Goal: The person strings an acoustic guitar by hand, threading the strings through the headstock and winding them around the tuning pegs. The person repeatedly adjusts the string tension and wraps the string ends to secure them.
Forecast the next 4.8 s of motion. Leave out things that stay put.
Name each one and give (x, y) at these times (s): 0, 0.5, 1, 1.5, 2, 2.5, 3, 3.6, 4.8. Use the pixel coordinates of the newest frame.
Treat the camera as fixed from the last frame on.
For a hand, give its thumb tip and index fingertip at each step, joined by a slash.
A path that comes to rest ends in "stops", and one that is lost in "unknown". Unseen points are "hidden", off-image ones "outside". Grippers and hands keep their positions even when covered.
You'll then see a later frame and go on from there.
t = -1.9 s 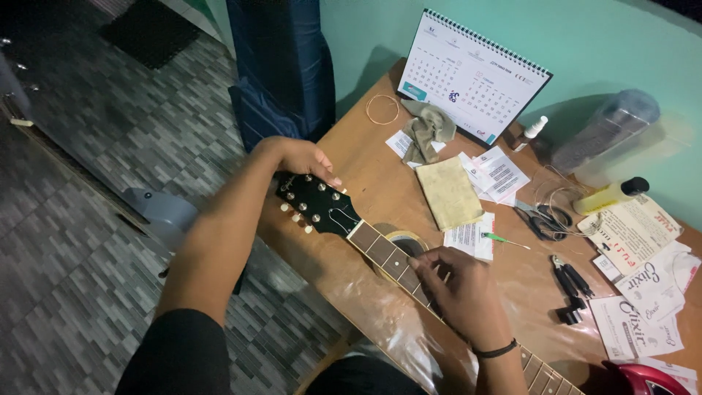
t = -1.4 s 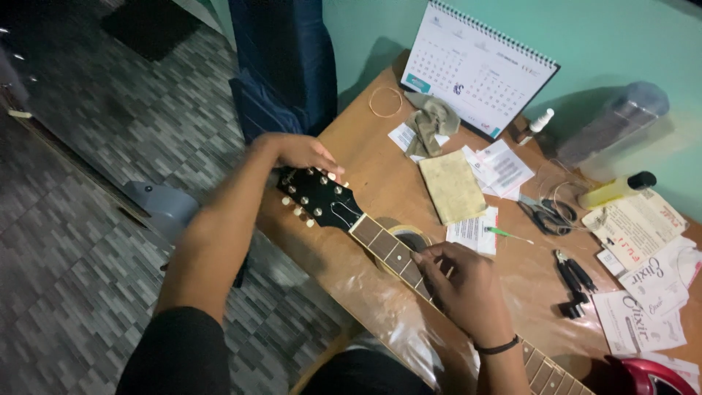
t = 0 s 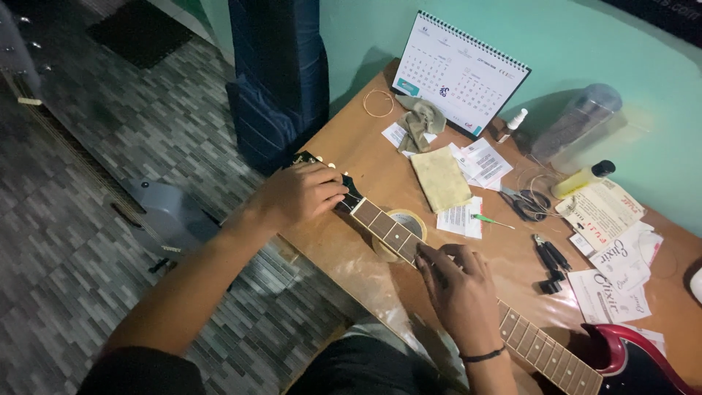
red guitar with black headstock: (397, 237) (400, 242) (399, 241) (365, 213) (379, 211) (380, 212) (382, 213) (383, 212) (389, 224)
thin metal guitar string: (378, 219) (384, 225) (381, 220) (353, 199) (331, 163) (331, 163) (330, 163) (331, 164) (337, 166)
left hand: (342, 194)/(346, 188) (343, 189)/(353, 184) (341, 189)/(348, 189) (339, 197)/(337, 195) (354, 208)/(341, 177) (360, 208)/(339, 173) (353, 207)/(326, 170) (353, 203)/(326, 169) (332, 163)/(325, 168)
right hand: (421, 264)/(421, 249) (420, 285)/(423, 263) (419, 261)/(418, 255) (372, 214)/(375, 212) (336, 158)/(334, 160) (330, 159)/(332, 164) (333, 161)/(326, 156) (336, 165)/(337, 163) (345, 169)/(342, 163)

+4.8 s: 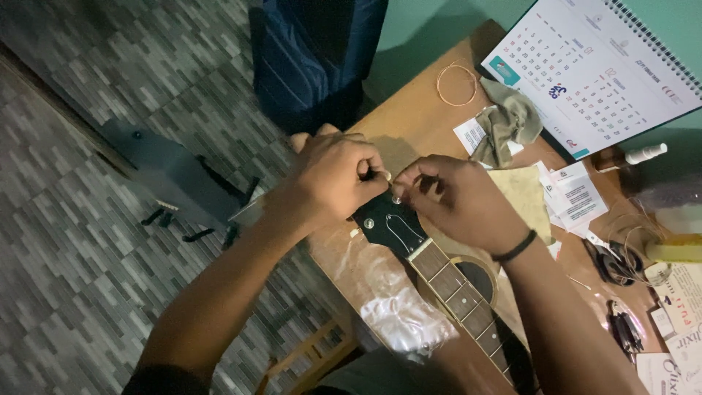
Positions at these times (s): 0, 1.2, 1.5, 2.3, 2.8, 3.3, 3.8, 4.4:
left hand: (383, 177)/(371, 180) (378, 168)/(372, 177) (382, 165)/(374, 177) (389, 167)/(367, 168) (385, 176)/(366, 173) (396, 180)/(374, 175) (394, 180)/(369, 171) (404, 174)/(381, 164)
right hand: (404, 197)/(399, 186) (397, 188)/(393, 184) (383, 180)/(386, 177) (385, 179)/(383, 175) (385, 180)/(383, 176) (392, 178)/(387, 176) (381, 190)/(378, 178) (387, 181)/(384, 175)

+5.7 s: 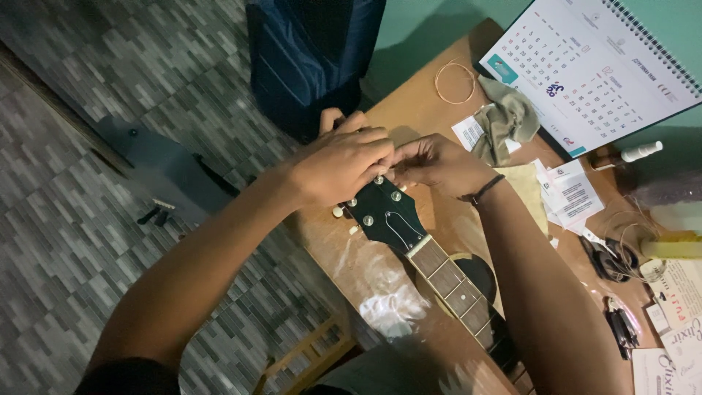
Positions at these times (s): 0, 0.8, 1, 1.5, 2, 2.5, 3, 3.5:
right hand: (386, 180)/(380, 174) (389, 180)/(385, 174) (399, 176)/(382, 171) (398, 174)/(389, 175) (388, 162)/(389, 172) (388, 175)/(384, 176) (391, 170)/(382, 167) (389, 178)/(383, 171)

